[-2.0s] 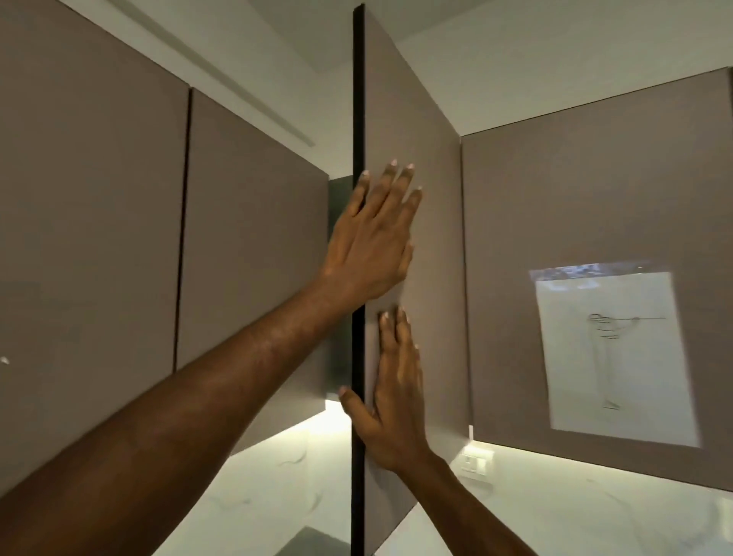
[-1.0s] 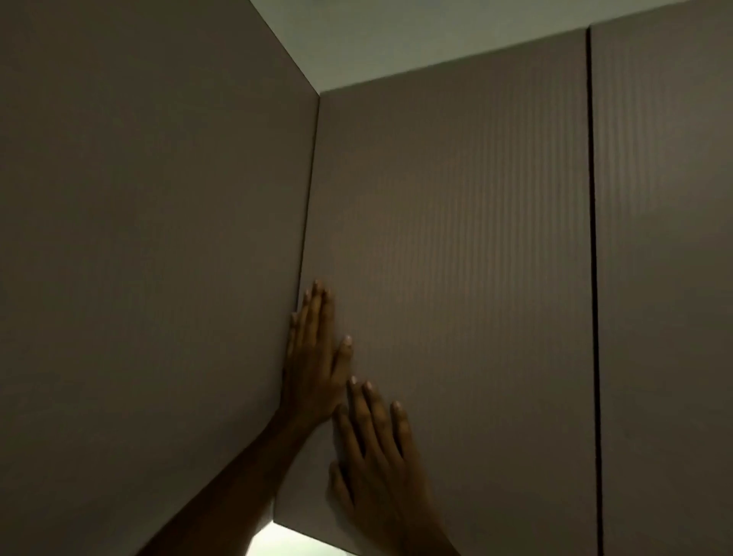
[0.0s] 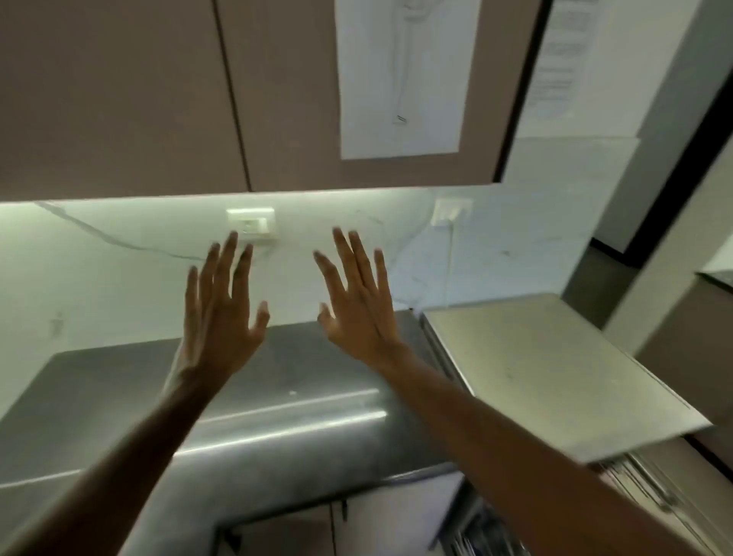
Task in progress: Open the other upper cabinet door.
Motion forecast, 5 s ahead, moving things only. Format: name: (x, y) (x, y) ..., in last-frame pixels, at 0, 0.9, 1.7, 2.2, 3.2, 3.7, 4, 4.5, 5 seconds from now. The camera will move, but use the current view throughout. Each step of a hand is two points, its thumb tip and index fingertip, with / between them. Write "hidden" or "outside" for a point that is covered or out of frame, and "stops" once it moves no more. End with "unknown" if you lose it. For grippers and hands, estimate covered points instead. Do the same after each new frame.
empty wire dishwasher rack: hidden outside (664, 547) (647, 546) (581, 468) stops
left hand: (263, 304)/(240, 246) outside outside outside (558, 494)/(552, 488) (550, 508)/(537, 494) outside outside outside
right hand: (329, 305)/(323, 252) outside outside outside (602, 487)/(610, 482) (598, 476)/(599, 478) (624, 549)/(615, 546) outside outside

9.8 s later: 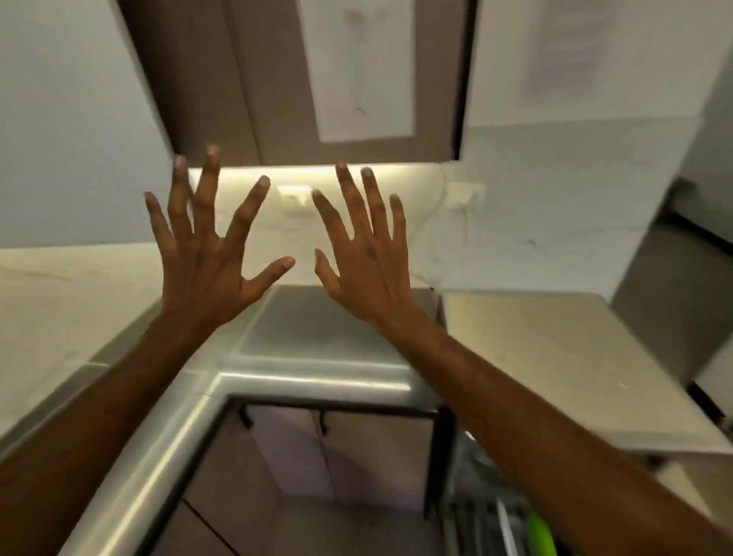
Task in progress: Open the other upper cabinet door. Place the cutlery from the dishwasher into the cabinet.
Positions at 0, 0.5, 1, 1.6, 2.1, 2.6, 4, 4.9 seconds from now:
left hand: (291, 253)/(252, 177) (552, 516)/(534, 449) outside/(554, 539) outside outside outside outside outside
right hand: (317, 252)/(325, 193) outside/(652, 526) outside outside outside outside outside outside

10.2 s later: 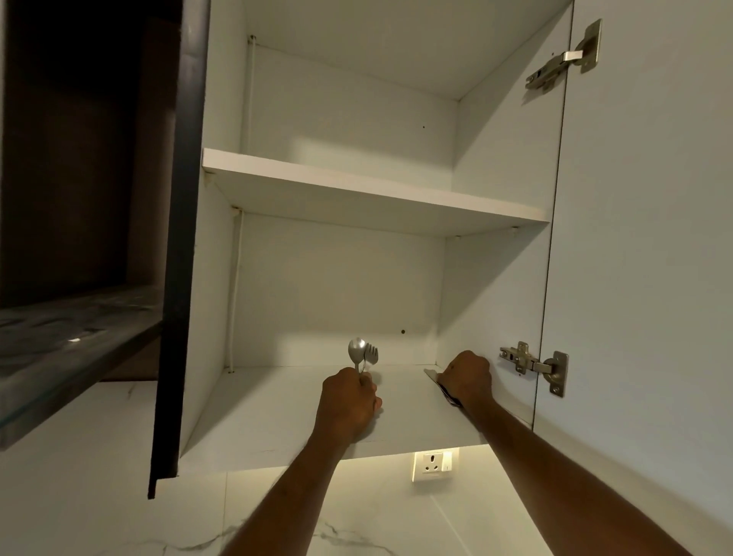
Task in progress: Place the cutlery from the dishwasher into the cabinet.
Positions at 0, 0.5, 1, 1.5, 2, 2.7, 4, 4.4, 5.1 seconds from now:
steel table knife: (443, 387) (440, 384) (434, 375) (454, 393) stops
steel fork: (371, 358) (373, 359) (372, 356) (361, 353) (407, 338) (376, 376) (383, 380) stops
steel fork: (370, 358) (372, 359) (371, 356) (361, 353) (339, 352) (342, 350) (375, 374) (376, 375) (386, 382)
steel spoon: (357, 354) (359, 354) (357, 356) (346, 348) (325, 347) (331, 344) (344, 337) (347, 343) (353, 357)
left hand: (362, 374)/(368, 392) (362, 372)/(369, 392) (358, 379)/(371, 391) (362, 375)/(372, 391) (337, 377)/(353, 378) (341, 372)/(356, 374) (333, 367)/(357, 369) (339, 366)/(353, 375) (339, 370)/(351, 373)
right hand: (438, 378)/(454, 386) (434, 380)/(453, 379) (431, 367)/(444, 367) (357, 370)/(355, 378) (407, 339)/(406, 341) (373, 346)/(380, 367) (381, 375)/(391, 369) (378, 375)/(396, 365) (407, 388)/(414, 388)

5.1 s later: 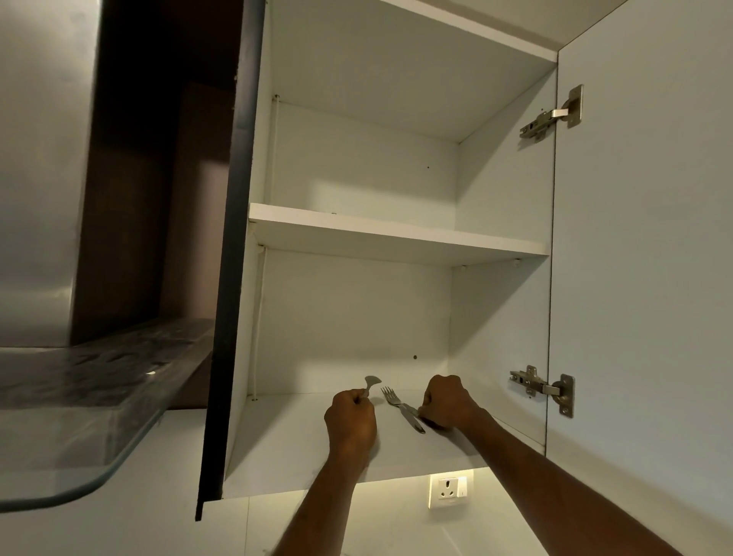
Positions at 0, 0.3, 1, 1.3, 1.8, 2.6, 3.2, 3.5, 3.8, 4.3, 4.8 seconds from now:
steel spoon: (371, 383) (371, 384) (372, 385) (372, 386) (378, 366) (357, 410) (358, 411) (358, 411) hidden hidden hidden
left hand: (361, 396)/(372, 398) (362, 396)/(376, 402) (361, 396)/(374, 401) (360, 395)/(370, 399) (367, 395)/(375, 392) (338, 423)/(321, 426) (369, 470)/(347, 462) outside unknown
right hand: (423, 412)/(429, 412) (421, 405)/(428, 408) (405, 415)/(420, 403) (400, 415)/(417, 408) (374, 383)/(375, 392) (361, 390)/(372, 405) (435, 517)/(431, 469) outside unknown

